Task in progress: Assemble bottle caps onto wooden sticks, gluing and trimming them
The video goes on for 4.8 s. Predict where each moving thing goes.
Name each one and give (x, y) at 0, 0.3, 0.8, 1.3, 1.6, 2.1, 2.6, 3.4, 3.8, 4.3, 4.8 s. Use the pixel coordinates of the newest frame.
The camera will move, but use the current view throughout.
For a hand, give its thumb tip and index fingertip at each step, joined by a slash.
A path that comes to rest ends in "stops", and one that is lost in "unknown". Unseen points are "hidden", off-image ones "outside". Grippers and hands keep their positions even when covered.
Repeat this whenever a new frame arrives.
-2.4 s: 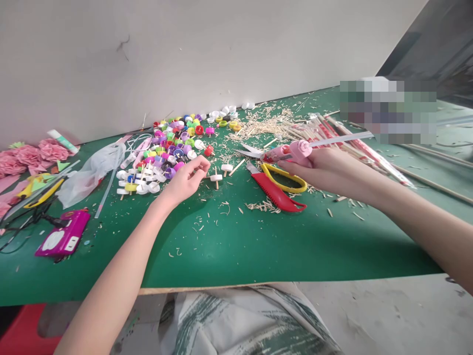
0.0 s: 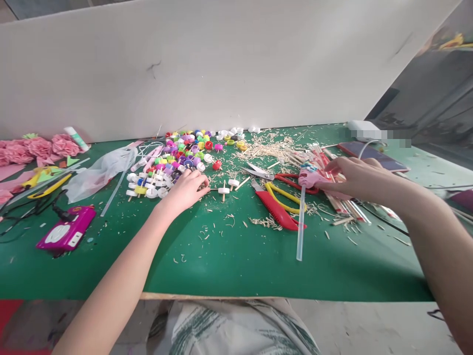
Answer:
thin wooden stick: hidden hidden hidden hidden (268, 182) (290, 181) (288, 182) (283, 188) stops
left hand: (209, 187)/(206, 190) (209, 187)/(207, 191) (210, 175)/(211, 177) (252, 184)/(238, 187) (256, 188)/(256, 197) (261, 195)/(256, 211) (261, 197)/(255, 213) stops
right hand: (308, 183)/(325, 176) (326, 163)/(333, 167) (322, 155)/(321, 159) (248, 179)/(235, 177) (274, 165)/(264, 187) (328, 154)/(301, 176) (322, 156)/(298, 179) (310, 159)/(294, 182) (313, 161)/(295, 184) stops

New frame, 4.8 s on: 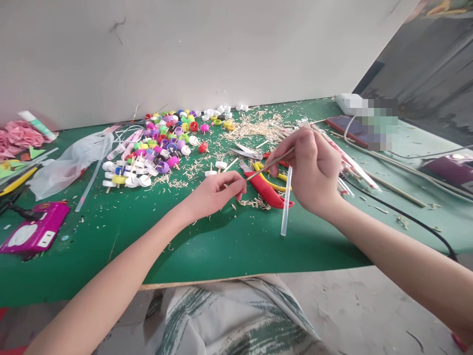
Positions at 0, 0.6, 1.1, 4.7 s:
pink hot glue gun: (302, 155) (302, 155) (302, 155) (264, 157)
thin wooden stick: (269, 165) (278, 155) (310, 124) hidden
left hand: (247, 181)/(242, 197) (225, 171)/(231, 181) (204, 161)/(209, 170) (223, 176)/(224, 170)
right hand: (303, 130)/(280, 159) (308, 118)/(288, 150) (342, 96)/(323, 108) (253, 171)/(280, 180)

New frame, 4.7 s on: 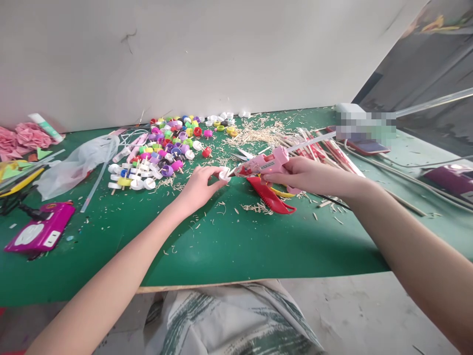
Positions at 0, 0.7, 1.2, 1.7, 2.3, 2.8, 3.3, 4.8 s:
right hand: (257, 177)/(283, 185) (258, 173)/(279, 181) (256, 175)/(282, 180) (257, 176)/(280, 183) (258, 172)/(282, 183) (262, 168)/(285, 179) stops

